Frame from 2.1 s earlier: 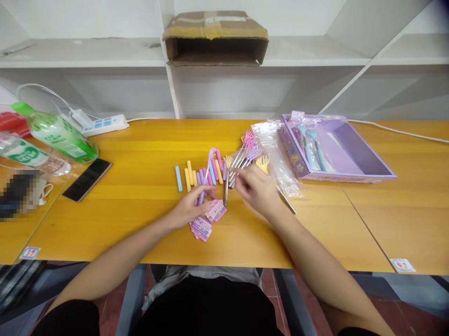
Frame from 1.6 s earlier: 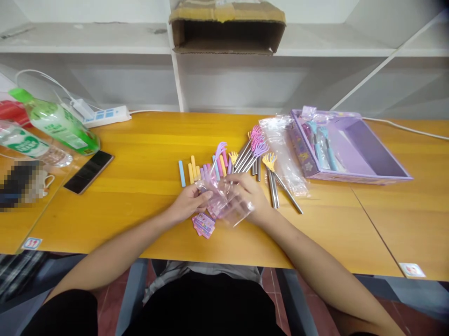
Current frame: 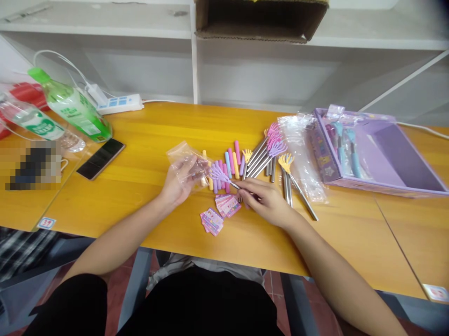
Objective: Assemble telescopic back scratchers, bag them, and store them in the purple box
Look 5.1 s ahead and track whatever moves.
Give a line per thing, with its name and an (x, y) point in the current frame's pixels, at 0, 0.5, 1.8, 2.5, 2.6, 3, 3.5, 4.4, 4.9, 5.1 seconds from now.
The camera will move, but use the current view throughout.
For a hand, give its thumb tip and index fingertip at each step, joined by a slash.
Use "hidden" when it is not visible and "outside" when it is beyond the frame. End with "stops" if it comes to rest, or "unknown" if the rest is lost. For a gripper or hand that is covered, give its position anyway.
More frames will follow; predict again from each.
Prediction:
purple back scratcher: (234, 186) (231, 187) (211, 166) (217, 165) (218, 164) (215, 166) (218, 165) (226, 245) (222, 255) (221, 255)
clear plastic bag: (188, 163) (192, 175) (209, 161) (214, 161) (214, 161) (210, 158) (214, 158) (226, 243) (223, 249) (222, 248)
pink label card: (228, 205) (228, 205) hidden hidden hidden hidden hidden hidden (235, 198) (250, 189)
left hand: (198, 157)/(196, 161) (211, 166)/(206, 166) (229, 192)/(225, 185) (230, 192)/(227, 185) (229, 192)/(228, 186) (231, 201)/(227, 187) (231, 201)/(228, 189) (235, 221)/(238, 213) (231, 201)/(227, 198) (232, 196)/(226, 193)
right hand: (242, 191)/(229, 185) (237, 192)/(229, 187) (224, 213)/(226, 185) (233, 202)/(235, 200) (233, 201)/(236, 200) (233, 198)/(238, 198) (234, 197)/(233, 196) (234, 209)/(230, 199) (238, 200)/(244, 201) (249, 194)/(254, 193)

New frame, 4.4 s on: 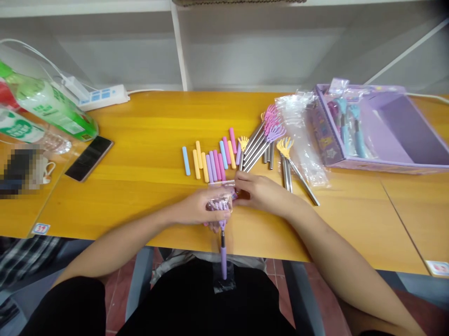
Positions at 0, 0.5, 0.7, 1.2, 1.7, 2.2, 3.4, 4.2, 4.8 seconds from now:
purple back scratcher: (222, 239) (219, 250) (218, 250) (222, 249) (225, 249) stops
pink label card: hidden (230, 190) (244, 180) (235, 183) (233, 189) (229, 193) (230, 205) stops
left hand: (231, 214)/(234, 206) (226, 194)/(222, 191) (226, 189)/(220, 186) (225, 199)/(223, 182) (226, 201)/(226, 183) (226, 195)/(225, 184) (225, 203)/(233, 198) (231, 218)/(234, 197) (232, 217)/(234, 202)
right hand: (231, 201)/(226, 192) (233, 192)/(240, 192) (243, 185)/(249, 183) (238, 191)/(237, 182) (242, 192)/(225, 181) (236, 193)/(227, 182) (237, 186)/(242, 197) (247, 185)/(246, 201) (232, 205)/(247, 207)

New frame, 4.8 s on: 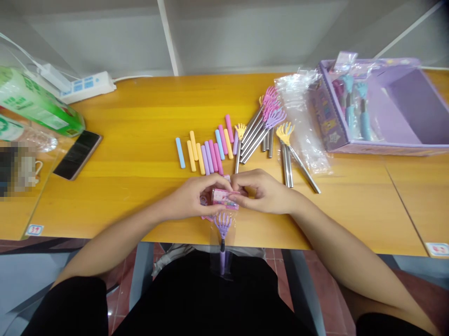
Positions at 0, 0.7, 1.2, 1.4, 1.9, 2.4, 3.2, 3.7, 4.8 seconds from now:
purple back scratcher: (222, 244) (222, 244) (223, 242) (232, 199) (341, 80) (360, 98) stops
clear plastic bag: (223, 236) (223, 236) (223, 238) (227, 193) (339, 71) (362, 92) stops
pink label card: (225, 197) (226, 196) (224, 192) (190, 151) outside (368, 45) stops
left hand: (228, 211)/(231, 195) (226, 208)/(230, 192) (225, 218)/(231, 184) (209, 172)/(200, 151) (199, 157)/(197, 151) (179, 143)/(179, 141) (176, 157)/(171, 144) (175, 159)/(173, 149) (176, 159)/(173, 147)
right hand: (228, 198)/(244, 199) (230, 209)/(235, 210) (233, 215)/(229, 211) (235, 221)/(231, 209) (325, 103)/(327, 108) (384, 100)/(372, 99) (275, 137)/(272, 136) (295, 137)/(295, 140) (288, 138)/(296, 141)

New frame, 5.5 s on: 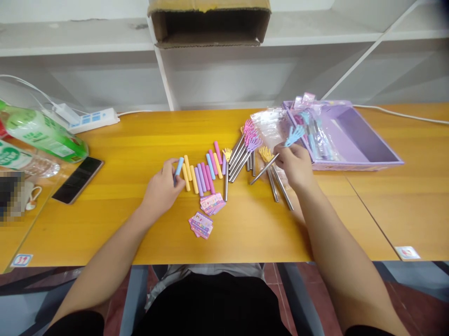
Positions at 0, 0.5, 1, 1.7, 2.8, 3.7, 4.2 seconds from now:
light blue handle grip: (178, 169) (200, 182) (203, 183) (198, 182) (194, 185) (197, 188) (198, 190)
telescopic rod with blue claw: (275, 158) (258, 162) (255, 164) (249, 166) (235, 172) (231, 180) (227, 183)
left hand: (177, 177)/(177, 162) (195, 187)/(200, 181) (197, 187)/(202, 182) (196, 184)/(195, 181) (200, 190)/(193, 177) (205, 194)/(198, 180) (206, 194)/(199, 181)
right hand: (273, 147)/(277, 157) (278, 145)/(265, 157) (273, 147)/(261, 160) (268, 153)/(256, 163) (256, 163)/(230, 168) (246, 175)/(220, 179) (241, 178)/(216, 181)

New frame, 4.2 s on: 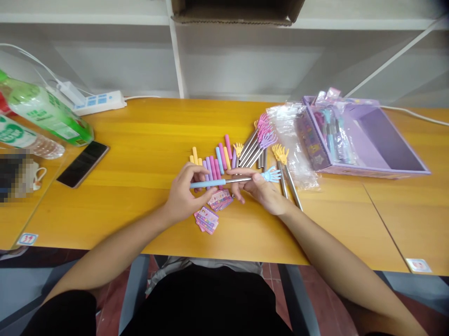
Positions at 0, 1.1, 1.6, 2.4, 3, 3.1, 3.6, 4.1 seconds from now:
light blue handle grip: (208, 184) (209, 186) (209, 187) (211, 179) (187, 219) (187, 218) (168, 214) (104, 216)
telescopic rod with blue claw: (248, 179) (243, 184) (244, 185) (241, 177) (224, 220) (225, 219) (223, 214) (234, 208)
left hand: (214, 189)/(209, 175) (215, 189)/(211, 176) (215, 189)/(211, 177) (212, 185)/(209, 184) (211, 222)/(211, 214) (210, 221)/(209, 214) (196, 212)/(184, 213) (137, 205)/(131, 208)
right hand: (255, 174)/(226, 175) (250, 180)/(222, 180) (247, 182)/(220, 181) (253, 181)/(247, 172) (232, 218)/(230, 216) (233, 216)/(232, 218) (256, 213)/(248, 205) (336, 207)/(316, 199)

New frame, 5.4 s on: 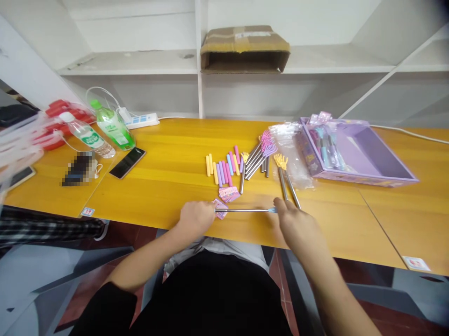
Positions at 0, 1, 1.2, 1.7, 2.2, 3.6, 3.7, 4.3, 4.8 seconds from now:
light blue handle grip: hidden (214, 219) (215, 218) (164, 197) (155, 202) hidden hidden (194, 204) (158, 197)
telescopic rod with blue claw: (243, 210) (228, 221) (230, 220) (240, 207) (235, 209) (225, 210) (226, 210) (231, 208) (246, 208)
left hand: (209, 209)/(207, 210) (230, 225)/(210, 220) (230, 223)/(210, 219) (181, 201)/(164, 202) (173, 208)/(158, 204) (214, 210)/(209, 210) (215, 210)/(209, 210) (194, 203)/(192, 205) (161, 196)/(158, 201)
right hand: (292, 216)/(281, 209) (243, 223)/(235, 213) (244, 221)/(237, 213) (322, 217)/(307, 207) (327, 216)/(325, 207) (238, 211)/(235, 211) (240, 210)/(236, 210) (269, 212)/(259, 207) (329, 219)/(323, 214)

